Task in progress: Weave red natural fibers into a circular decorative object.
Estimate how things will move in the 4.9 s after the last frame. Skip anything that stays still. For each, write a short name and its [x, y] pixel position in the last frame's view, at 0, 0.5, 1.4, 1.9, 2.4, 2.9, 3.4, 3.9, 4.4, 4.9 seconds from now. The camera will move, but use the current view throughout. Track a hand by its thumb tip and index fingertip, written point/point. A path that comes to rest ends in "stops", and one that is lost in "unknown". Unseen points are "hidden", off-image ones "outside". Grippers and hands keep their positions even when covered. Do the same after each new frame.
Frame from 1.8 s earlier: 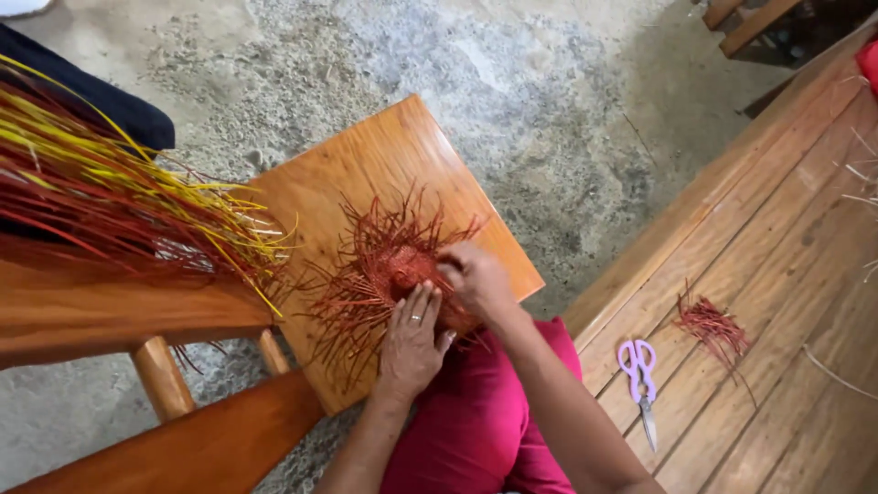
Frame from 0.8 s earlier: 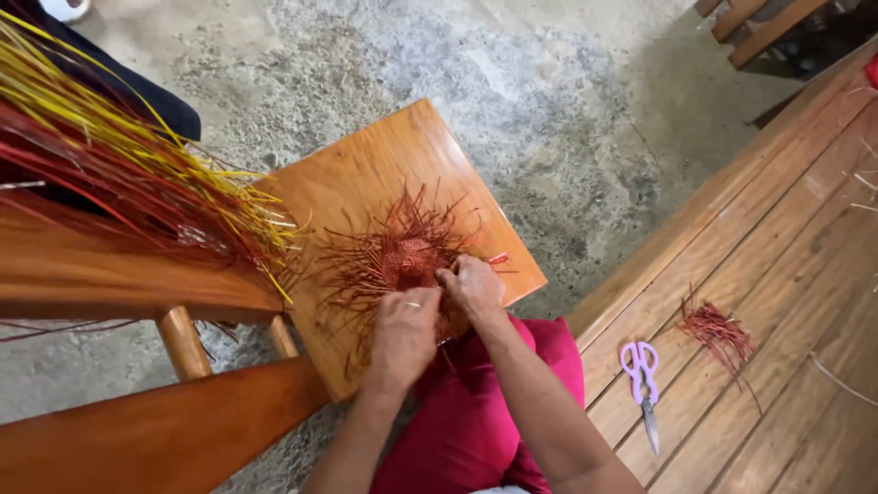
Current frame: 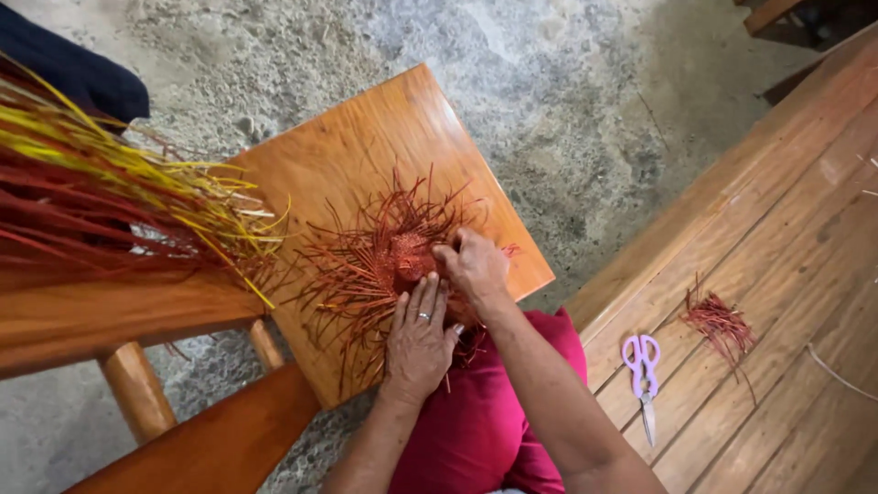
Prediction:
red woven circular piece with loose fibers: [410, 262] [408, 277] [410, 273] [407, 287] [408, 278] [403, 282] [407, 288] [412, 289] [393, 295] [396, 292]
left hand: [462, 329]/[443, 288] [444, 341]/[445, 296] [454, 338]/[444, 297] [446, 346]/[439, 303] [454, 341]/[441, 299] [434, 349]/[428, 307] [457, 356]/[441, 311] [458, 356]/[442, 313] [450, 356]/[435, 311] [454, 356]/[442, 309]
right hand: [439, 253]/[452, 253] [445, 284]/[455, 290] [440, 258]/[450, 255] [444, 297]/[453, 303] [439, 279]/[448, 271] [439, 280]/[452, 283] [441, 287]/[448, 245] [438, 272]/[454, 253] [447, 288]/[454, 259] [410, 267]/[429, 219]

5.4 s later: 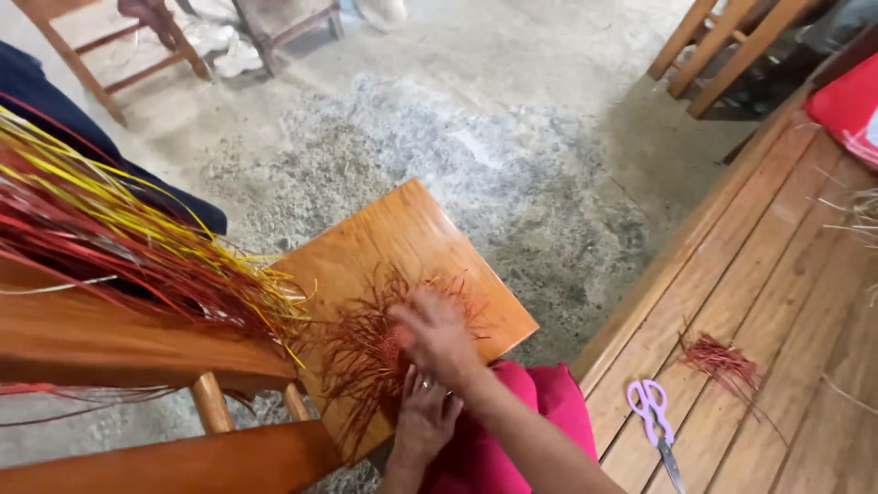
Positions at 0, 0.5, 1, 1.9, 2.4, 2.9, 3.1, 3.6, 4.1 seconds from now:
red woven circular piece with loose fibers: [402, 340] [423, 347] [599, 381] [657, 461] [624, 449] [645, 433] [642, 426] [599, 400] [617, 417]
left hand: [460, 399]/[451, 368] [431, 452]/[430, 445] [514, 451]/[503, 385] [604, 448]/[594, 441] [598, 438]/[571, 415] [527, 420]/[547, 396] [492, 471]/[504, 438] [573, 419]/[573, 398] [585, 427]/[588, 407]
right hand: [411, 338]/[405, 302] [425, 360]/[419, 327] [583, 411]/[618, 378] [826, 469]/[740, 386] [715, 443]/[680, 418] [694, 434]/[707, 418] [691, 427]/[705, 409] [867, 459]/outside [743, 439]/[729, 415]

